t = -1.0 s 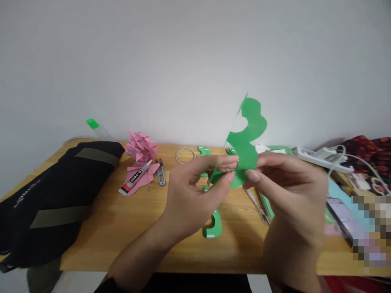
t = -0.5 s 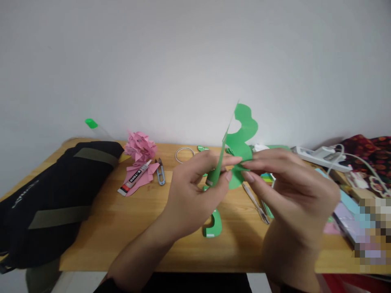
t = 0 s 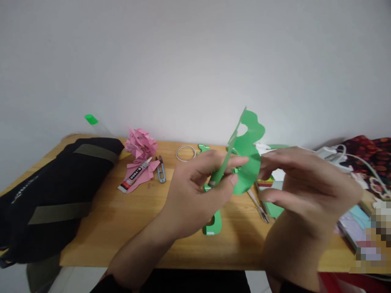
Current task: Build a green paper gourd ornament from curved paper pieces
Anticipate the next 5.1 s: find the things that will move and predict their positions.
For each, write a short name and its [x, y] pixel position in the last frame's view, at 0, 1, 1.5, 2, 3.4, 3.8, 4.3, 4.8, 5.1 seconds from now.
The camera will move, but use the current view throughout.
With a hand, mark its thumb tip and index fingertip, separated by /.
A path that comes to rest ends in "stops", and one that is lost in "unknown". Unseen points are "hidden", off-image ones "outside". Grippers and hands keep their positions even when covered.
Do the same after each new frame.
layered green wavy paper piece: [243, 151] [249, 149] [266, 149] [251, 147] [251, 150] [252, 151] [250, 154] [244, 173] [232, 182]
left hand: [233, 177]/[250, 164] [250, 189]/[274, 182] [244, 188]/[261, 170] [243, 184]/[257, 167] [240, 189]/[264, 175] [242, 188]/[261, 174] [242, 187]/[258, 179] [200, 192]/[231, 170] [227, 164]/[224, 174]
right hand: [256, 193]/[273, 155] [249, 179]/[255, 174] unknown

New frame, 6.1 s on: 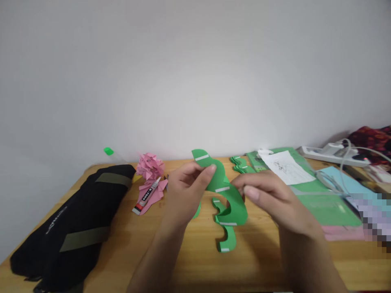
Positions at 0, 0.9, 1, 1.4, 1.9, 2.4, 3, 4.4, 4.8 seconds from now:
layered green wavy paper piece: [222, 188] [213, 173] [213, 174] [211, 190] [216, 247] [224, 220] stops
left hand: [217, 166]/[216, 173] [204, 156]/[201, 171] [210, 160]/[206, 171] [208, 168]/[207, 176] [207, 208]/[213, 219] [211, 212]/[211, 208] [218, 261]/[224, 259] [216, 263]/[224, 258] [216, 260]/[219, 252]
right hand: [235, 191]/[243, 208] [219, 182]/[234, 201] [220, 183]/[234, 201] [215, 205]/[223, 220] [225, 262]/[223, 272] [259, 220]/[261, 221] [226, 250]/[221, 248] [226, 252]/[222, 252] [220, 248]/[221, 249]

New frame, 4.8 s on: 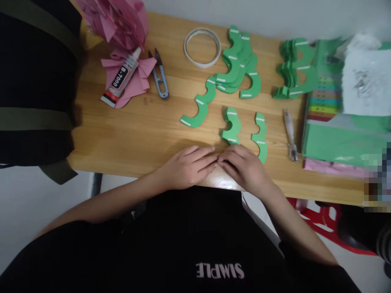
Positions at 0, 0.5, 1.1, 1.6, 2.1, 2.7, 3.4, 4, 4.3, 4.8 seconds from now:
left hand: [211, 169]/[217, 164] [213, 170]/[216, 165] [228, 188]/[235, 154] [225, 186]/[233, 155] [224, 185]/[233, 155] [224, 183]/[233, 155] [231, 175]/[234, 151] [223, 149]/[229, 138] [225, 148]/[229, 136] [231, 146]/[233, 126]
right hand: [219, 162]/[219, 161] [244, 154]/[245, 158] [234, 141]/[226, 140] [234, 143]/[227, 142] [232, 141]/[228, 142] [238, 141]/[238, 143] [280, 106]/[279, 111] [390, 70]/outside outside [326, 81]/[324, 85]

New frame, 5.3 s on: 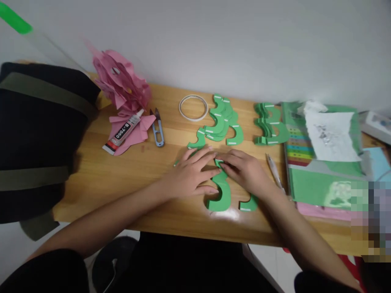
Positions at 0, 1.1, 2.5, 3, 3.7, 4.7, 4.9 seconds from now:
left hand: [217, 191]/[219, 171] [218, 191]/[220, 170] [215, 190]/[220, 172] [216, 188]/[219, 172] [215, 189]/[219, 171] [231, 204]/[231, 187] [242, 216]/[242, 206]
right hand: [223, 163]/[215, 159] [222, 165]/[219, 165] [257, 150]/[258, 152] [220, 159]/[219, 163] [314, 129]/[315, 133] [258, 193]/[253, 185] [271, 210]/[265, 200]

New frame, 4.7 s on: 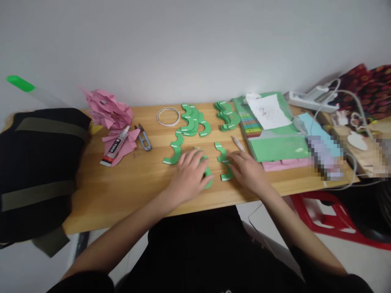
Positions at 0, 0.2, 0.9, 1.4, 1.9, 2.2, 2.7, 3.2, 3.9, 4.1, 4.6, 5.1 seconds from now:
single green wavy paper piece: [224, 160] [225, 161] [234, 189] [212, 174] [204, 164] stops
left hand: [212, 176]/[210, 164] [224, 184]/[223, 177] [222, 214]/[225, 205] [210, 200]/[206, 190] [202, 180]/[199, 172] [197, 171]/[196, 163] [199, 168]/[197, 163] stops
right hand: [231, 163]/[226, 159] [242, 172]/[237, 167] [232, 196]/[231, 193] [210, 178]/[212, 180] [206, 165]/[209, 167] [203, 166]/[206, 168] [202, 165]/[205, 167] [201, 165]/[206, 167] [207, 173]/[210, 167] [207, 173]/[210, 166] [206, 176]/[209, 167] [206, 180]/[206, 175]

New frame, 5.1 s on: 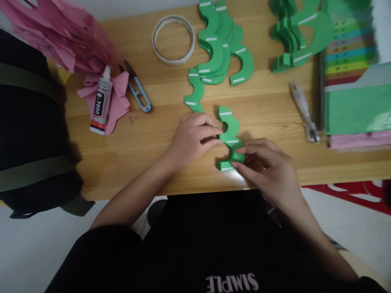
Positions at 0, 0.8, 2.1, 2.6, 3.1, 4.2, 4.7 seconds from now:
left hand: [223, 140]/[222, 135] [223, 144]/[221, 136] [226, 169]/[219, 165] [222, 166]/[219, 163] stops
right hand: [234, 161]/[235, 154] [234, 161]/[234, 154] [236, 157]/[233, 150] [237, 148]/[232, 143] [238, 147]/[232, 142] [237, 147]/[230, 141] [230, 161]/[230, 142]

